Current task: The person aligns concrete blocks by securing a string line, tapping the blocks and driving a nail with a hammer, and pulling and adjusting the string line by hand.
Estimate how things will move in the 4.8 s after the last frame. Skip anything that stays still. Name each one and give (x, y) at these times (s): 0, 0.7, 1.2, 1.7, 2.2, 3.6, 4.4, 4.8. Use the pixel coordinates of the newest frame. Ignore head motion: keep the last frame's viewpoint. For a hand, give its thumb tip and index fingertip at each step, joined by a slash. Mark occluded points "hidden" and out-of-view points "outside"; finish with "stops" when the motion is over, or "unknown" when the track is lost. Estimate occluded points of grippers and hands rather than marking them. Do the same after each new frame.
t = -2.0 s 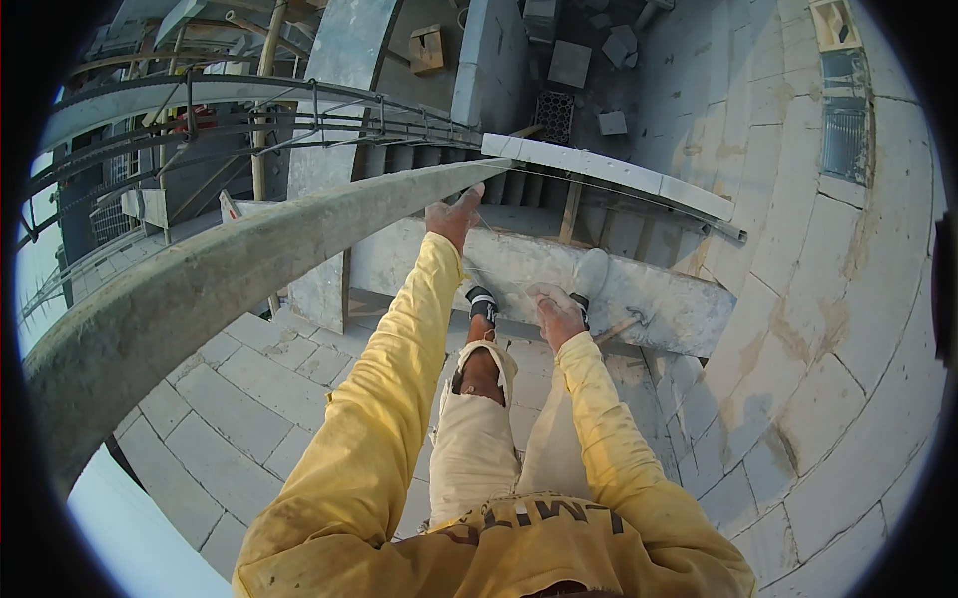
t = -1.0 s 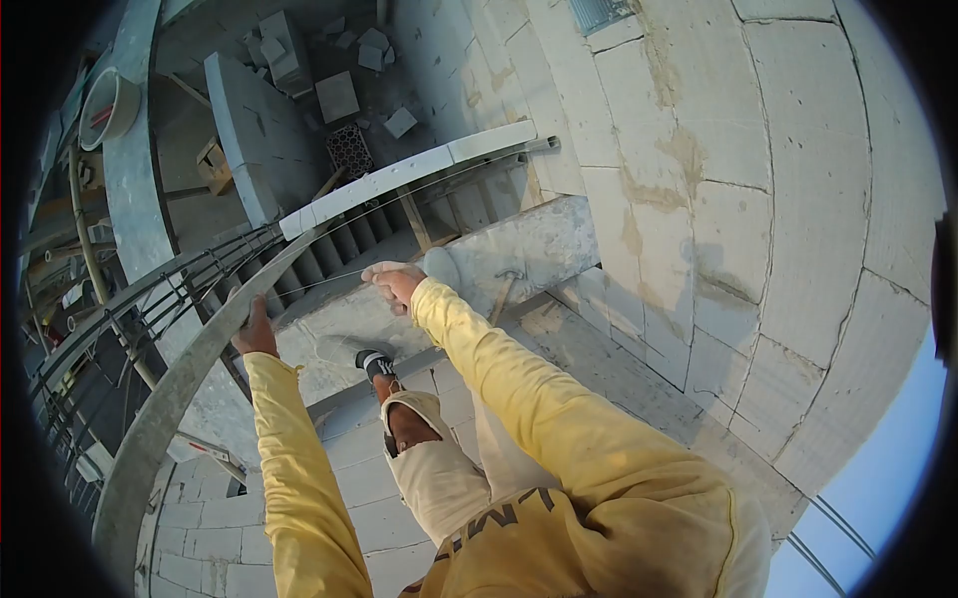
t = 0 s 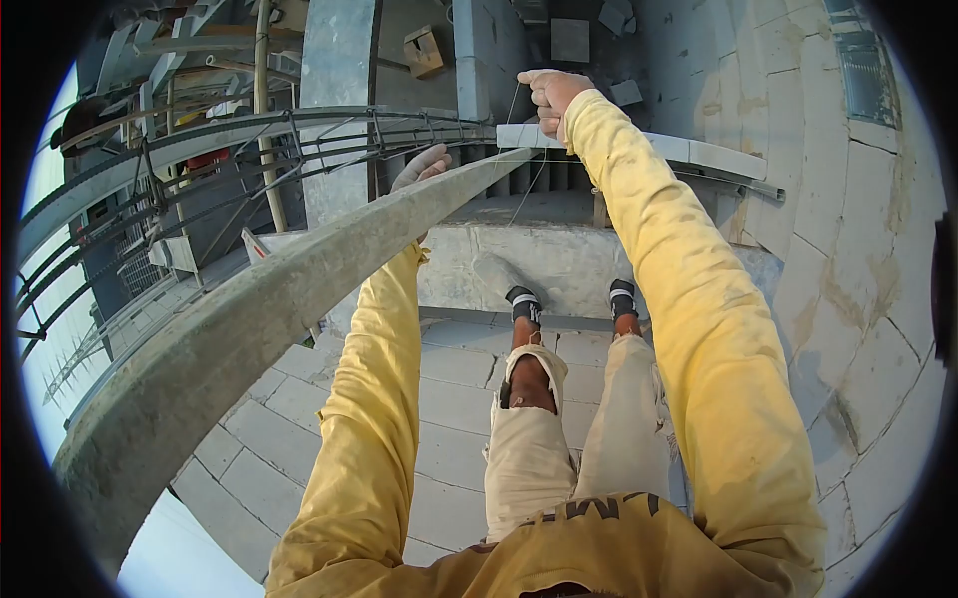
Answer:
thin string line: (527, 187) (493, 195) (500, 209) (475, 155) (493, 184) (482, 201) (466, 221) (467, 224)
left hand: (442, 160)/(443, 150) (435, 142)/(443, 147) (430, 188)/(427, 189) (420, 196)/(422, 195) (388, 205)/(396, 198) (474, 228)/(487, 229) (456, 216)/(461, 218) (468, 214)/(470, 212)
right hand: (533, 83)/(520, 77) (476, 117)/(464, 119) (509, 152)/(500, 156) (499, 147)/(493, 156) (499, 164)/(504, 168) (471, 221)/(477, 219) (475, 224)/(472, 225) (472, 231)/(470, 230)

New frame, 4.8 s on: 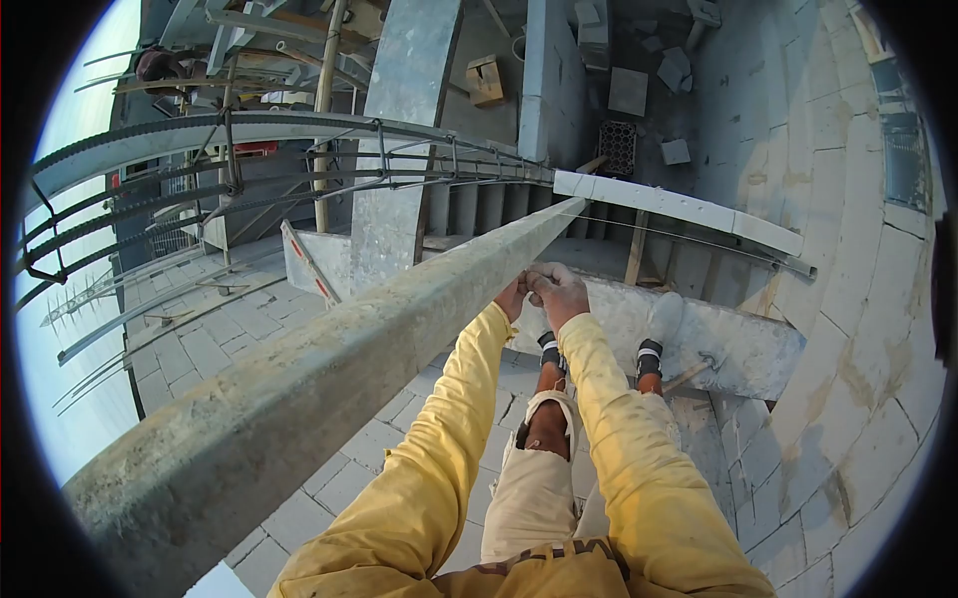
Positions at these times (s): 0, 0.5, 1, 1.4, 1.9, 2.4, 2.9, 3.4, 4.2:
thin string line: (528, 269) (534, 260) (539, 250) (526, 266) (534, 262) (564, 241) (565, 240) (550, 253) (556, 256)
left hand: (528, 258)/(530, 256) (536, 256)/(529, 242) (529, 251)/(527, 254) (519, 260)/(526, 258) (520, 258)/(523, 256) (499, 234)/(495, 239) (510, 242)/(503, 243) (528, 260)/(532, 256) (545, 250)/(549, 253)
right hand: (532, 277)/(529, 274) (536, 261)/(540, 260) (551, 248)/(556, 247) (534, 266)/(541, 259) (555, 262)/(552, 262) (589, 247)/(586, 249) (591, 237)/(588, 249) (569, 264)/(563, 268) (557, 263)/(561, 263)

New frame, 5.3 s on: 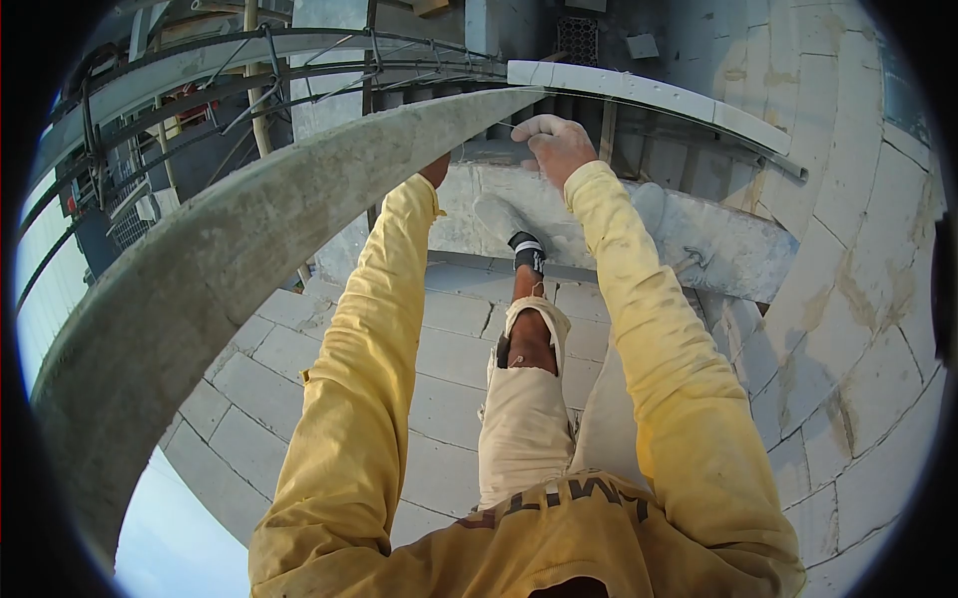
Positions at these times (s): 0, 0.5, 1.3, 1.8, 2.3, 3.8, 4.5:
thin string line: (486, 138) (493, 139) (499, 135) (495, 131) (493, 127) (485, 130) (624, 85)
left hand: (439, 134)/(444, 113) (464, 148)/(468, 134) (489, 126)/(489, 137) (491, 130)/(489, 134) (483, 132)/(482, 131) (445, 134)/(444, 123) (421, 222)/(395, 203)
right hand: (534, 141)/(514, 135) (526, 144)/(506, 130) (514, 145)/(504, 134) (500, 123)/(500, 130) (502, 125)/(505, 132) (516, 124)/(518, 118) (589, 174)/(593, 162)

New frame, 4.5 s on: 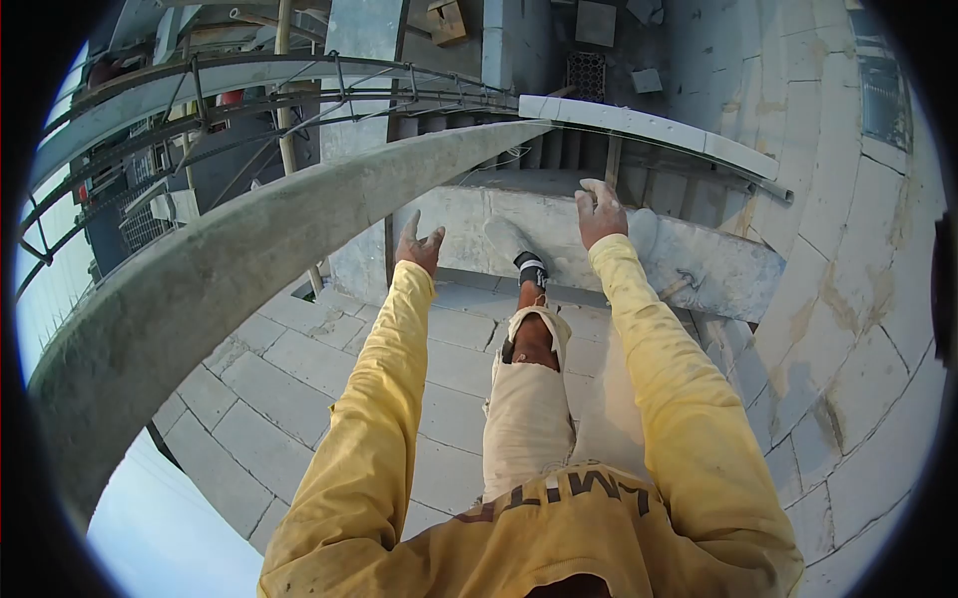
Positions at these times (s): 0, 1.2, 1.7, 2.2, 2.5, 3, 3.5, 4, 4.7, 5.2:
left hand: (440, 232)/(419, 215) (529, 396)/(539, 388) (411, 417)/(422, 406) (199, 506)/(197, 511) (196, 499)/(197, 511) (217, 484)/(224, 485) (214, 475)/(221, 482) (140, 451)/(140, 458) (130, 371)/(133, 363) (150, 354)/(151, 345)
right hand: (582, 195)/(586, 186) (663, 275)/(662, 270) (483, 267)/(492, 267) (383, 258)/(393, 256) (391, 245)/(399, 251) (235, 243)/(243, 236) (234, 229)/(239, 231) (197, 239)/(204, 236) (156, 313)/(162, 310) (148, 406)/(157, 408)

